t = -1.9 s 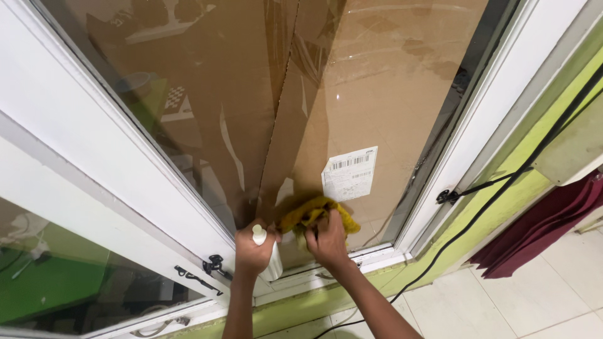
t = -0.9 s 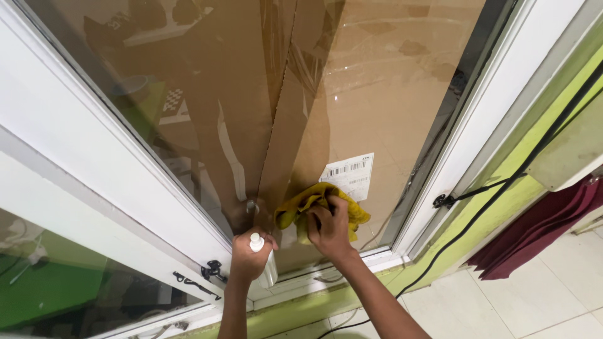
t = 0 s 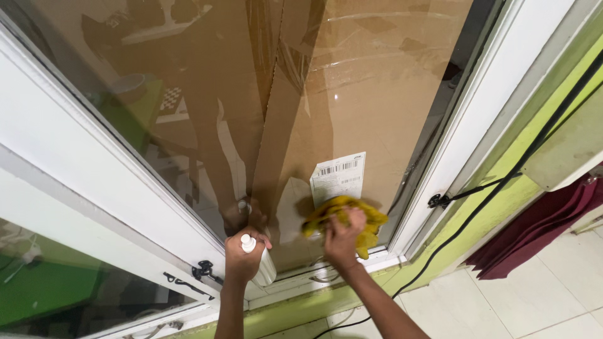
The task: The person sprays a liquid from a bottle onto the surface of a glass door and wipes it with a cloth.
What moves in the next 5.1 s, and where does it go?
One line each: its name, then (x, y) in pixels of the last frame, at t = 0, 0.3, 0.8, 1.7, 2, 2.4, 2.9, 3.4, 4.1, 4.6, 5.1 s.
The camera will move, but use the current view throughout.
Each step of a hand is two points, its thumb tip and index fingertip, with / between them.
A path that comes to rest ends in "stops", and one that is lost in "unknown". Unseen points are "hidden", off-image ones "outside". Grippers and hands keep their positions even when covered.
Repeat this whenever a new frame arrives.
white spray bottle: (258, 259) (260, 260) (275, 262) (287, 251) (274, 245) (275, 246) (274, 249) (273, 247) (270, 248) (267, 250) (266, 251)
yellow cloth: (347, 219) (318, 229) (371, 211) (387, 204) (366, 201) (355, 210) (386, 201) (336, 224) (329, 197) (330, 222) (325, 225)
left hand: (260, 241)/(258, 245) (263, 242)/(265, 243) (275, 228)/(276, 230) (286, 232)/(286, 229) (273, 221)/(274, 226) (276, 223)/(275, 227) (274, 229)/(273, 230) stops
right hand: (328, 224)/(332, 211) (298, 239)/(290, 233) (371, 208)/(380, 206) (387, 199)/(397, 197) (359, 205)/(365, 202) (341, 218)/(345, 215) (394, 196)/(396, 201) (318, 232)/(311, 223) (305, 227)/(315, 198) (297, 260)/(324, 216) (329, 239)/(332, 216)

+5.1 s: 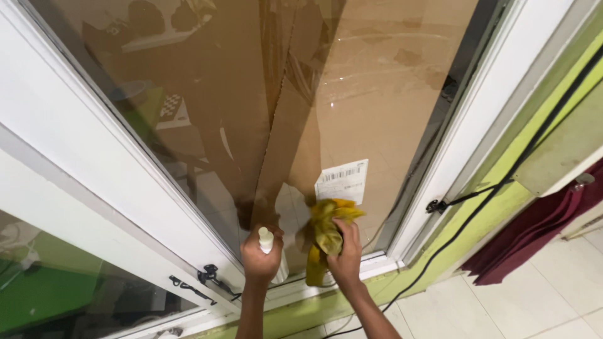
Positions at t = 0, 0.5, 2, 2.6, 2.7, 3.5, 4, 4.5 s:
white spray bottle: (272, 254) (274, 260) (339, 314) (330, 315) (328, 313) (318, 303) (331, 304) (314, 294)
yellow cloth: (329, 229) (330, 237) (328, 245) (325, 250) (323, 249) (364, 239) (364, 240) (359, 242)
left hand: (277, 234)/(277, 233) (283, 242)/(283, 237) (329, 256)/(322, 249) (328, 267)/(320, 255) (324, 265)/(314, 250) (320, 251)/(320, 242) (328, 256)/(325, 246) (306, 260)/(298, 255)
right hand: (333, 243)/(336, 220) (342, 230)/(341, 234) (369, 249)/(350, 233) (365, 250)/(353, 234) (378, 253)/(351, 239) (387, 248)/(375, 233) (360, 260)/(358, 250) (385, 256)/(386, 240)

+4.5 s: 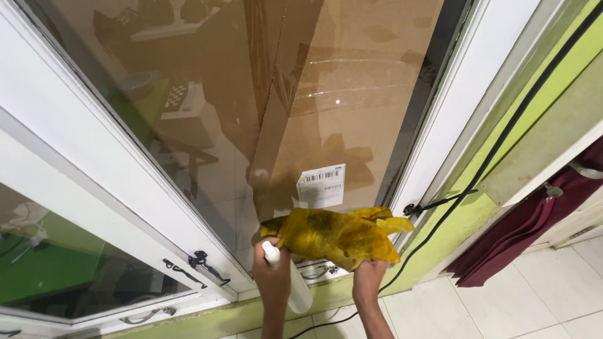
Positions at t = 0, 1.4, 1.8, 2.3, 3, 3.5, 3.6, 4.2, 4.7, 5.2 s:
white spray bottle: (290, 279) (307, 296) (298, 295) (271, 263) (257, 244) (251, 244) (247, 238) (267, 245) (268, 247) (269, 234)
yellow cloth: (336, 234) (327, 242) (320, 254) (319, 219) (325, 213) (324, 212) (317, 216) (371, 198) (363, 214) (322, 229)
left hand: (285, 248)/(278, 243) (305, 259)/(298, 238) (305, 262)/(302, 242) (267, 235)/(265, 241) (267, 246)/(247, 221) (262, 244)/(245, 218) (260, 238)/(240, 217) (281, 250)/(267, 232) (282, 245)/(264, 234) (283, 232)/(266, 221)
right hand: (361, 248)/(363, 234) (329, 250)/(379, 213) (327, 279)/(329, 251) (324, 235)/(332, 216) (342, 210)/(354, 201) (303, 216)/(328, 207) (302, 232)/(309, 216) (360, 209)/(378, 196) (353, 224)/(366, 212) (320, 239)/(323, 225)

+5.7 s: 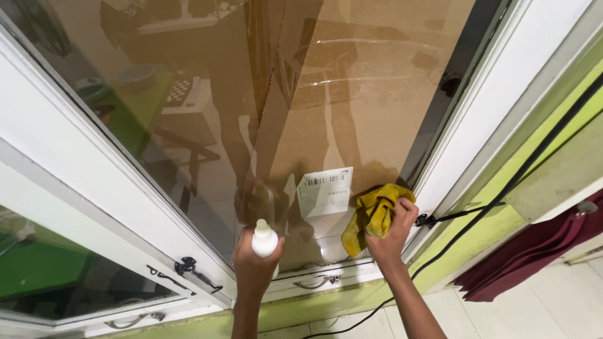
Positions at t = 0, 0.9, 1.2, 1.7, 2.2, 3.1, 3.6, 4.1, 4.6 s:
white spray bottle: (265, 242) (251, 234) (249, 235) (249, 235) (254, 229) (256, 246) (262, 242) (253, 242) (254, 243)
yellow cloth: (376, 213) (374, 222) (373, 228) (381, 220) (382, 198) (378, 224) (342, 234) (348, 231) (320, 237)
left hand: (282, 240)/(263, 228) (266, 232)/(259, 218) (266, 233)/(259, 220) (265, 232)/(257, 220) (274, 224)/(258, 215) (267, 238)/(262, 233) (275, 237)/(268, 233) (265, 235)/(261, 226) (267, 236)/(263, 228)
right hand: (367, 219)/(392, 202) (367, 225)/(383, 209) (364, 231)/(388, 216) (379, 228)/(393, 218) (377, 199)/(394, 190) (377, 226)/(394, 221) (337, 237)/(349, 227) (344, 231)/(363, 235) (316, 233)/(329, 238)

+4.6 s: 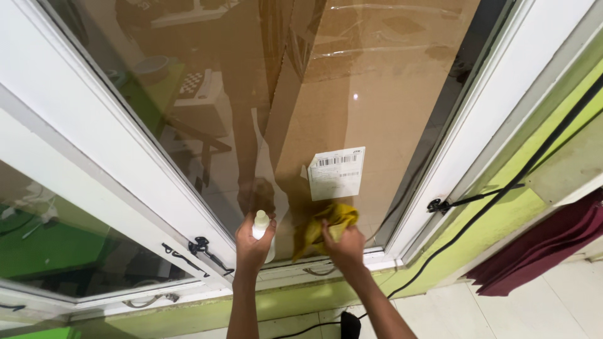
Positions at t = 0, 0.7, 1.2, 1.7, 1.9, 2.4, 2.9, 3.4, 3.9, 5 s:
white spray bottle: (261, 229) (279, 233) (273, 229) stops
yellow cloth: (327, 226) (381, 218) (395, 197) (330, 220) (330, 224) (389, 212) (387, 216) (384, 222) (387, 214) (348, 225)
left hand: (273, 222)/(270, 214) (297, 234)/(279, 218) (290, 232)/(279, 221) (285, 226)/(278, 216) stops
right hand: (323, 222)/(336, 227) (377, 214)/(391, 224) (391, 194)/(401, 195) (323, 218)/(341, 215) (326, 223)/(336, 221) (385, 210)/(395, 208) (383, 213)/(391, 212) (379, 224)/(386, 215) (384, 211)/(397, 206) (342, 222)/(356, 216)

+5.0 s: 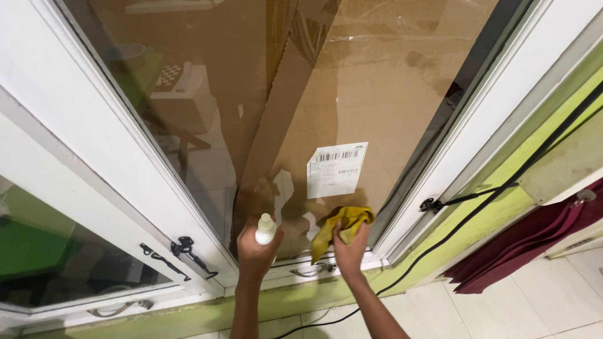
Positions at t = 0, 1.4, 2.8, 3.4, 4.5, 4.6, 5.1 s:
white spray bottle: (266, 231) (253, 242) (256, 243) (255, 243) (278, 223) (280, 222) (285, 222)
yellow cloth: (341, 227) (310, 239) (308, 213) (386, 210) (378, 211) (373, 217) (398, 180)
left hand: (283, 228)/(273, 221) (268, 241)/(254, 229) (270, 244)/(259, 228) (268, 244)/(258, 229) (292, 228)/(280, 213) (293, 227)/(282, 210) (299, 221)/(288, 206)
right hand: (336, 223)/(349, 218) (309, 242)/(315, 237) (302, 211)/(312, 203) (381, 203)/(379, 206) (369, 214)/(380, 205) (365, 219)/(375, 211) (387, 176)/(397, 176)

